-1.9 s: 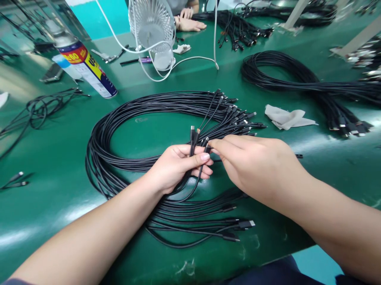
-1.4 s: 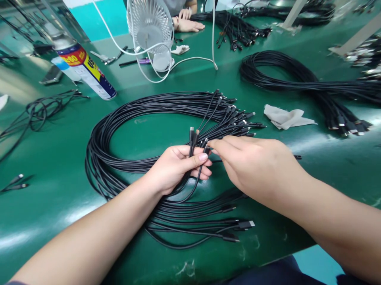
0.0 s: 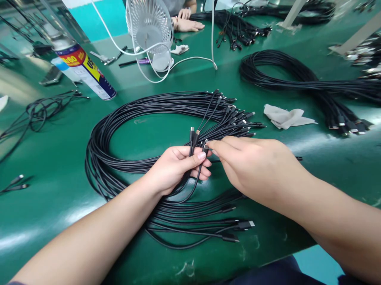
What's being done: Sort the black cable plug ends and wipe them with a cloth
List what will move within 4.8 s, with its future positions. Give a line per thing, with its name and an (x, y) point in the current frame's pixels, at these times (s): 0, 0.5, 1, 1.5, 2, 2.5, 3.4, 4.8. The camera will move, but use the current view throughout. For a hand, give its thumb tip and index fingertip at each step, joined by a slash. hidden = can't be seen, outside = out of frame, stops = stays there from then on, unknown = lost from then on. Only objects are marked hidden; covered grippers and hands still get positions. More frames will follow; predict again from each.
right hand: (224, 154)/(211, 148) (224, 154)/(214, 152) (223, 155)/(214, 154) (224, 154)/(213, 151) (222, 154)/(212, 151) (223, 151)/(212, 151) (214, 153)/(210, 159) (218, 154)/(209, 151)

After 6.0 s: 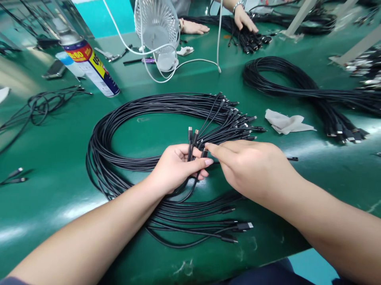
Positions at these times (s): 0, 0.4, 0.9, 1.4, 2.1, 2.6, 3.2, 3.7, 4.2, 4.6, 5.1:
small bunch of black cables with plugs: (192, 149) (193, 149) (195, 149) (197, 151) (197, 152) (197, 151) (197, 151) (200, 150) (202, 153) (203, 155) (199, 150)
small black scraper tool: hidden hidden (230, 149) (230, 153) (229, 152) (233, 147) (226, 151) (226, 141) (236, 141) (237, 148) (226, 140)
left hand: (218, 162)/(205, 161) (219, 163)/(206, 160) (219, 162)/(210, 160) (220, 169)/(210, 164) (220, 168)/(210, 164) (219, 167)/(208, 164) (219, 167)/(210, 164) (215, 153)/(207, 167) (220, 163)/(221, 167) (218, 163)/(222, 168) (212, 156)/(217, 162)
right hand: (224, 154)/(208, 147) (225, 156)/(209, 148) (215, 151)/(208, 152) (217, 153)/(213, 160) (215, 153)/(215, 160) (222, 149)/(221, 151) (210, 150)/(213, 157) (216, 139)/(218, 147) (216, 144)/(218, 151) (212, 151)/(208, 156) (227, 143)/(224, 145)

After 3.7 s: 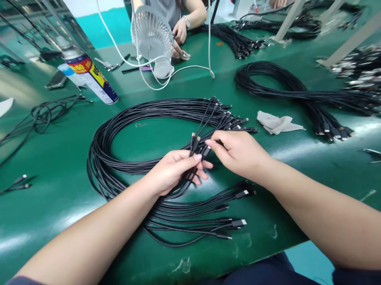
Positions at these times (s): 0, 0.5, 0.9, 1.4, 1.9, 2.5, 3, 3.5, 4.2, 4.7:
small black scraper tool: (219, 142) (226, 142) (227, 149) (216, 142) hidden hidden hidden hidden hidden hidden
left hand: (207, 154)/(201, 168) (212, 163)/(214, 167) (209, 163)/(215, 168) (203, 156)/(209, 163) (202, 158)/(208, 165) (205, 157)/(209, 165) (205, 157)/(208, 165) (206, 158)/(209, 166) (206, 158)/(209, 166) (206, 155)/(210, 163)
right hand: (209, 141)/(212, 148) (208, 145)/(210, 152) (204, 152)/(202, 157) (217, 144)/(215, 146) (216, 154)/(205, 156) (216, 152)/(206, 153) (216, 152)/(205, 152) (219, 154)/(206, 148) (224, 153)/(207, 146) (218, 152)/(207, 146)

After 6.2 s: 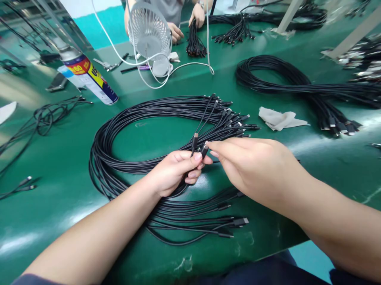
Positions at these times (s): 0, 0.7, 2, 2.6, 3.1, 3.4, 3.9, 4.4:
small bunch of black cables with plugs: (195, 151) (195, 151) (185, 149) (186, 150) stops
left hand: (208, 156)/(211, 164) (207, 156)/(211, 164) (206, 155)/(192, 162) (209, 161)/(195, 162) (209, 160)/(196, 161) (210, 161)/(196, 161) (212, 163)/(196, 161) (212, 160)/(196, 162)
right hand: (223, 152)/(208, 145) (224, 151)/(209, 148) (216, 149)/(210, 152) (214, 151)/(206, 146) (214, 151)/(205, 146) (217, 151)/(206, 147) stops

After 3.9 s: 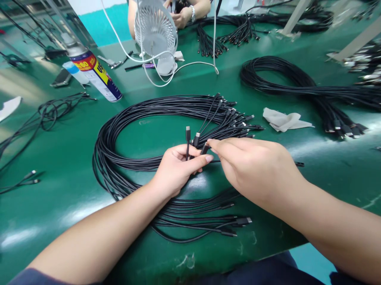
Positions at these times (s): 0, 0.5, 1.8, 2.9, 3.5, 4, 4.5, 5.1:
small black scraper tool: hidden hidden (233, 147) (256, 152) (240, 147) (231, 143) (231, 153) (265, 137)
left hand: (217, 161)/(200, 159) (217, 158)/(201, 160) (215, 158)/(202, 160) (216, 157)/(204, 159) (220, 162)/(206, 159) (226, 165)/(207, 162) (221, 163)/(210, 162) (218, 161)/(206, 160)
right hand: (224, 151)/(210, 143) (224, 150)/(210, 141) (216, 146)/(210, 152) (231, 162)/(245, 171) unknown

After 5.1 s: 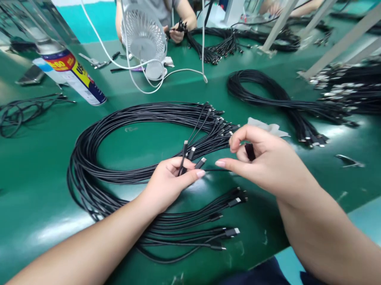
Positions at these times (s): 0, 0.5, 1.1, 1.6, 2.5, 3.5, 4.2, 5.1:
small bunch of black cables with plugs: (186, 163) (188, 161) (192, 166) (185, 159) (189, 158) (191, 161) (198, 166) (195, 164)
small black scraper tool: (250, 151) outside (346, 222) (242, 162) (236, 170) (229, 161) (225, 154) (235, 146)
left hand: (207, 173)/(196, 171) (206, 170)/(195, 168) (221, 182)/(198, 174) (203, 169)/(195, 169) (198, 161)/(203, 173) (202, 163)/(203, 176) (206, 171)/(212, 182) (203, 166)/(206, 174)
right hand: (220, 159)/(235, 153) outside (277, 208)/(284, 215) (209, 168)/(203, 122) (203, 173)/(226, 178) (204, 164)/(201, 158) (200, 156)/(203, 155) (227, 145)/(221, 146)

